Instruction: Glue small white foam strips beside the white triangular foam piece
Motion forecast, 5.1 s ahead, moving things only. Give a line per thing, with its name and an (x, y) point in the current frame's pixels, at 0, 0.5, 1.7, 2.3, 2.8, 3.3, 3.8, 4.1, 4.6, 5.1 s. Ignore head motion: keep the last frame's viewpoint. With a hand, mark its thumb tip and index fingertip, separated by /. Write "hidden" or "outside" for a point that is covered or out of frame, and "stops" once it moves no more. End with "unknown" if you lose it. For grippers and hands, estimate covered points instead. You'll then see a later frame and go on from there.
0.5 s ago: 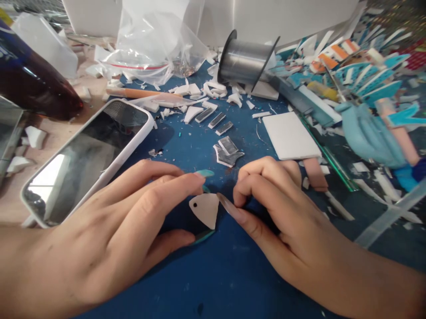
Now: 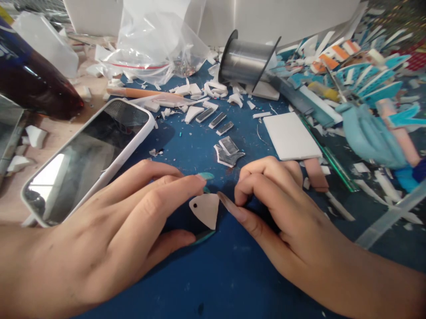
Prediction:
left hand: (173, 228)/(193, 187) (183, 229)/(201, 182) (186, 230)/(204, 186) (178, 228)/(192, 181) (212, 117)/(220, 93) (212, 118)/(220, 98) (220, 117)/(227, 95) (255, 133)/(281, 108) (335, 181)/(355, 158) (303, 152)/(317, 128)
right hand: (238, 201)/(243, 211) (255, 185)/(246, 189) (235, 194)/(247, 195) (276, 188)/(283, 187) (271, 190)/(284, 186) (272, 198)/(278, 193) (269, 199)/(271, 192) (296, 187)/(318, 176) unknown

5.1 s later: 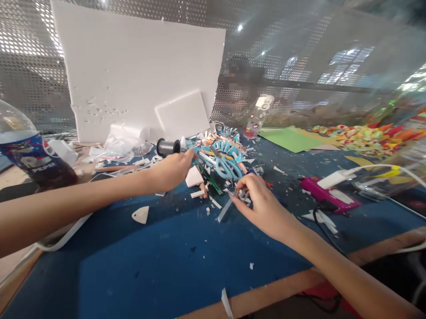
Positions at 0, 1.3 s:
left hand: (193, 180)/(197, 169) (173, 185)/(166, 184)

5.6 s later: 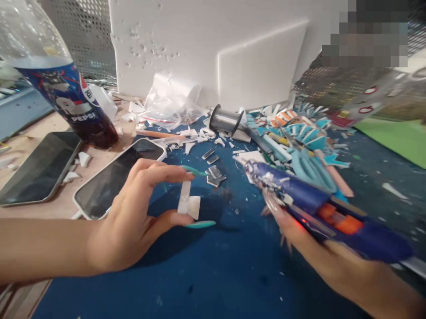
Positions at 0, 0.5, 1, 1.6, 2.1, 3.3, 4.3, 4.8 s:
small white foam strip: (184, 196) (189, 199) (193, 203) (190, 211) (207, 221) (208, 226) (211, 223) (211, 222)
blue hot glue gun: hidden (309, 181) (316, 194) stops
left hand: (190, 216)/(186, 172) (187, 205)/(190, 180) (194, 209)/(198, 182) (195, 236)/(195, 163) (199, 235)/(184, 150) (185, 204)/(189, 181) stops

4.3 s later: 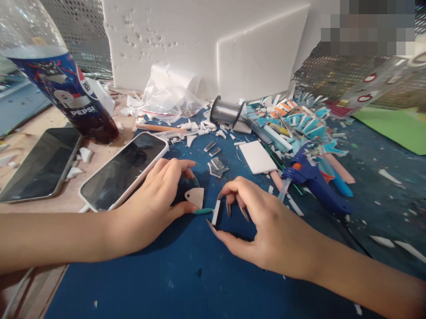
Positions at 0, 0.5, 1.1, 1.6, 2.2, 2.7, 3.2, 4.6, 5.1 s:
small white foam strip: (216, 212) (216, 211) (218, 216) (222, 215) (224, 213) (224, 208) (222, 203) (224, 199) (222, 205)
left hand: (185, 197)/(192, 175) (188, 198)/(194, 174) (192, 196)/(198, 170) (198, 194)/(204, 171) (198, 197)/(204, 171) (201, 196)/(202, 170) (199, 198)/(206, 169) (189, 201)/(212, 171) (197, 199)/(218, 175)
right hand: (223, 223)/(222, 204) (224, 223)/(223, 201) (231, 229)/(227, 201) (235, 222)/(239, 216) (238, 221)/(238, 217) (236, 216)/(236, 213) (236, 218)/(234, 208) (234, 203)/(235, 198) (231, 212)/(232, 201)

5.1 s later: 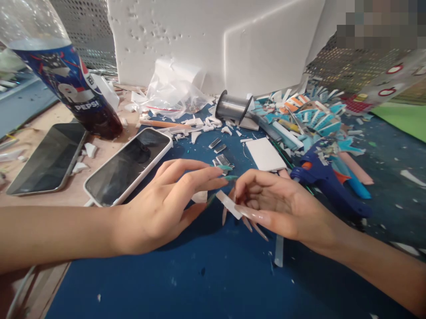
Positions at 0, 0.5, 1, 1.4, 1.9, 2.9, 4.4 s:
small white foam strip: (228, 204) (224, 208) (221, 210) (221, 207) (221, 206) (217, 201) (227, 213)
left hand: (201, 196)/(225, 172) (208, 201)/(221, 179) (209, 202)/(224, 181) (208, 202)/(226, 184) (204, 199)/(222, 178) (201, 194)/(215, 180) (216, 212)/(229, 196)
right hand: (238, 212)/(239, 200) (235, 218)/(235, 204) (234, 225)/(233, 207) (234, 220)/(232, 205) (235, 219)/(233, 204) (237, 207)/(241, 194) (234, 203)/(245, 228)

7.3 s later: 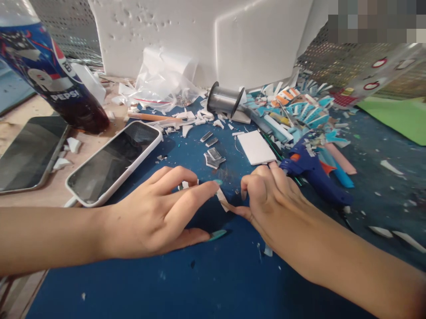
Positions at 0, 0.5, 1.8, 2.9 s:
left hand: (207, 226)/(209, 193) (206, 225)/(213, 194) (209, 205)/(200, 162) (201, 191)/(185, 204)

